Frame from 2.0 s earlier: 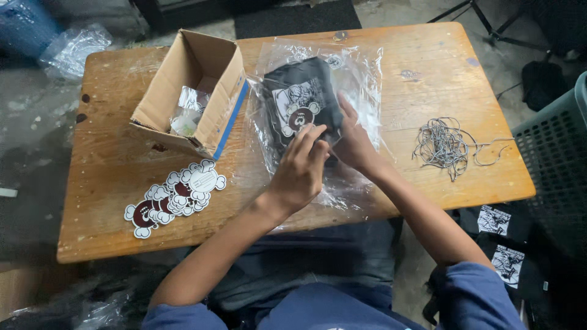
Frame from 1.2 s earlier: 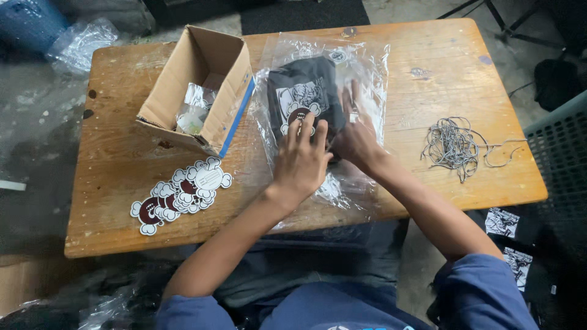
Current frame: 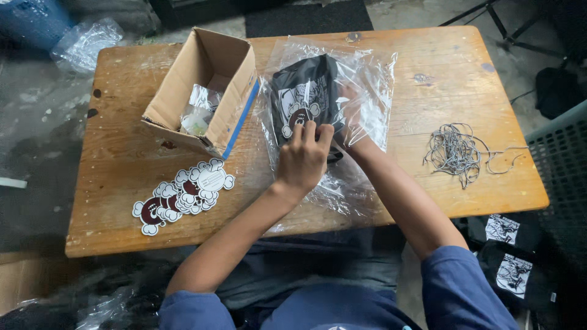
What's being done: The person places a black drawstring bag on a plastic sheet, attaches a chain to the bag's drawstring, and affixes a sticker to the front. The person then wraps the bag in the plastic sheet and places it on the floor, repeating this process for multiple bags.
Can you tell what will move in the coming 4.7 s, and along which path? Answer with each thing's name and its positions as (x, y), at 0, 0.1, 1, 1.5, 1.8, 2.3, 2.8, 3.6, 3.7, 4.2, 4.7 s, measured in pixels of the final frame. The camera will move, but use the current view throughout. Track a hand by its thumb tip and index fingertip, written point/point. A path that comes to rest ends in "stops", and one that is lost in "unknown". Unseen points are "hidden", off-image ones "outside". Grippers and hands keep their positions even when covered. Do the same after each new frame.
black pouch with comic print: (307, 105) (308, 104) (318, 108) (317, 110) (315, 110) (323, 102) (338, 101) stops
clear plastic bag: (328, 119) (329, 118) (330, 119) (329, 119) (326, 119) (325, 120) (325, 122) (327, 119) (329, 120) (332, 119) (332, 107)
skull and crossbones tag: (301, 119) (301, 117) (313, 119) (310, 123) (308, 125) (314, 122) (335, 119) (342, 123) stops
small clear sachet: hidden hidden hidden hidden hidden (312, 94) (335, 97) stops
left hand: (316, 144)/(321, 137) (316, 142)/(320, 135) (326, 136)/(322, 133) (323, 138)/(312, 135) (285, 167)/(279, 139) (271, 172)/(272, 155) (273, 178)/(271, 159) (280, 193)/(279, 182) (274, 192)/(275, 187) (272, 191)/(280, 189) (276, 164)/(273, 165)
right hand: (322, 120)/(320, 92) (325, 118)/(321, 92) (338, 170)/(336, 151) (303, 139)/(302, 107) (290, 146)/(312, 101) (296, 145)/(324, 106) (310, 136)/(343, 105) (389, 179)/(405, 166) (392, 180)/(398, 169) (394, 186)/(396, 176) (404, 143)/(395, 144)

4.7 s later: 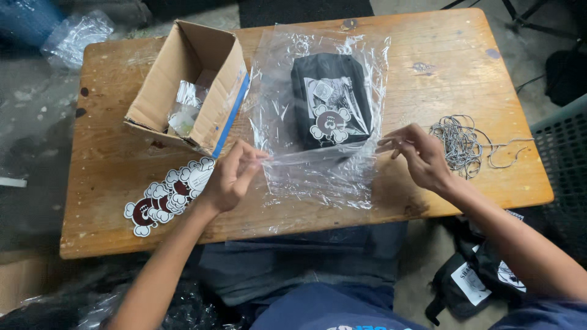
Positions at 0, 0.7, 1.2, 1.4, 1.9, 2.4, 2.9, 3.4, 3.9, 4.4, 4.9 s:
black pouch with comic print: (330, 99) (333, 107) (332, 106) (331, 104) (363, 66) outside outside hidden hidden hidden hidden
clear plastic bag: (319, 101) (319, 95) (319, 92) (318, 93) (355, 56) (112, 312) outside hidden hidden hidden hidden
black pouch with Shanks print: (469, 282) (469, 282) (469, 282) (469, 282) (469, 282) (469, 282) (469, 282) (469, 282) (469, 282) (484, 299) (540, 316)
left hand: (259, 163)/(256, 164) (258, 136)/(253, 132) (290, 163)/(311, 134) (292, 150)/(311, 125) (276, 101)/(237, 60) outside outside outside (455, 287)/(449, 278) (464, 291)/(445, 277) (528, 278)/(532, 271)
right hand: (395, 138)/(385, 138) (380, 114)/(386, 120) (379, 114)/(384, 120) (353, 133)/(369, 104) (411, 82)/(421, 102) (218, 285)/(183, 267) outside outside (477, 300)/(482, 303) (491, 327)/outside outside

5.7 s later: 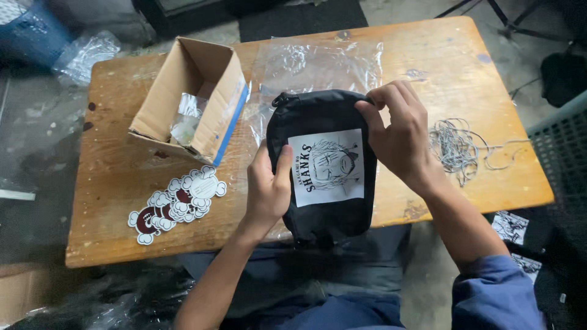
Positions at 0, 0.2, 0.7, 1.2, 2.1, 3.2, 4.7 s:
black pouch with Shanks print: (325, 167) (318, 153) (306, 123) (313, 128) (310, 137) stops
skull and crossbones tag: (204, 186) (204, 186) (204, 186) (204, 186) (204, 186) (204, 186) (301, 124)
thin grey string: hidden hidden hidden hidden (457, 135) (321, 155) (334, 125)
left hand: (282, 147)/(290, 146) (280, 126)/(288, 132) (271, 108)/(277, 115) (282, 115)/(270, 120) (363, 201)/(365, 192) (355, 270)/(361, 253) (290, 124)/(284, 132)
right hand: (360, 97)/(370, 103) (356, 71)/(362, 98) (348, 155)/(363, 162) (356, 152)/(355, 159) (446, 128)/(450, 128) (317, 135)/(322, 136) (323, 108)/(324, 94)

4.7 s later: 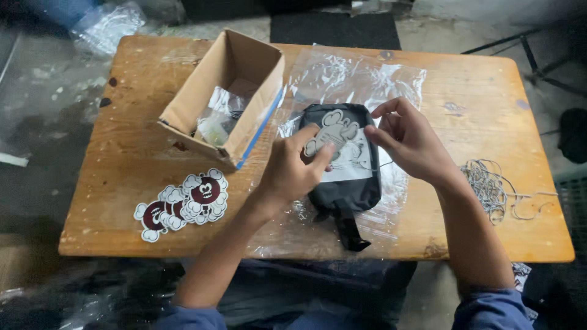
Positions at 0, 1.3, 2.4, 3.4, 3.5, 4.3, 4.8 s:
black pouch with Shanks print: (341, 158) (341, 158) (341, 158) (341, 143) (339, 137) stops
skull and crossbones tag: (328, 138) (333, 150) (333, 152) (355, 170) (353, 161) (361, 182) (367, 198)
thin grey string: (378, 151) (354, 147) (347, 168) (376, 152) (374, 145) (347, 177) (343, 186)
left hand: (337, 144)/(329, 152) (334, 149)/(330, 154) (330, 150)/(331, 154) (311, 153)/(307, 125) (308, 149)/(305, 125) (338, 172)/(319, 183) (340, 190)/(336, 195)
right hand: (370, 131)/(372, 117) (355, 143)/(356, 145) (353, 144)/(346, 142) (385, 141)/(384, 139) (386, 130)/(383, 130) (359, 182)/(357, 167) (354, 186)/(348, 175)

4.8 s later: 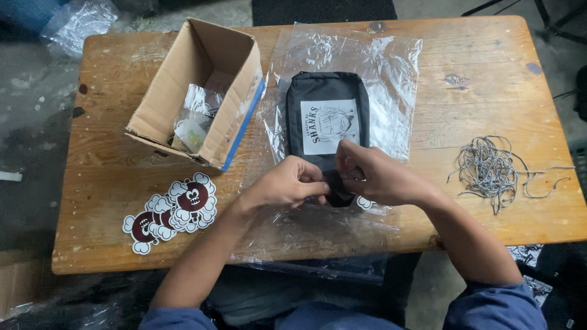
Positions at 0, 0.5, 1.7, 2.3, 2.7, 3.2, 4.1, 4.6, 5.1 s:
skull and crossbones tag: (361, 194) (344, 186) stops
thin grey string: (334, 183) (328, 168) (326, 154) (328, 159) (326, 162) (328, 161) (327, 157) (326, 161) (324, 164)
left hand: (331, 188)/(327, 194) (319, 150)/(318, 160) (322, 150)/(324, 151) (322, 152)/(326, 150) (321, 158)/(329, 157) (320, 153)/(324, 158) (324, 157)/(330, 155) (325, 155)/(329, 154) (319, 153)/(323, 159)
right hand: (346, 182)/(339, 171) (356, 157)/(341, 151) (328, 151)/(323, 143) (335, 162)/(333, 163) (329, 158)/(330, 157) (334, 166)/(340, 165) (333, 160)/(331, 154) (333, 158)/(329, 159) (327, 162)/(326, 158)

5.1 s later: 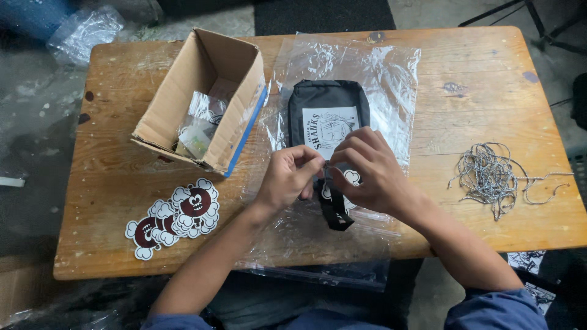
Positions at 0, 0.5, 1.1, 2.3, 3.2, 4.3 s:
black pouch with Shanks print: (329, 133) (329, 133) (329, 133) (327, 141) (425, 170) (447, 239)
skull and crossbones tag: (344, 191) (344, 191) (344, 191) (344, 191) (431, 182) (457, 247)
thin grey string: (327, 170) (330, 164) (330, 162) (328, 177) (450, 217) (481, 278)
clear plastic bag: (339, 139) (339, 139) (339, 139) (339, 139) (333, 145) (351, 126)
left hand: (322, 159)/(325, 164) (323, 160)/(329, 162) (323, 162)/(323, 163) (298, 150)/(282, 135) (326, 227)/(333, 192) (349, 190)/(347, 184)
right hand: (329, 168)/(329, 164) (334, 161)/(335, 160) (345, 162)/(341, 162) (363, 165)/(362, 137) (448, 202)/(453, 192) (479, 265)/(482, 255)

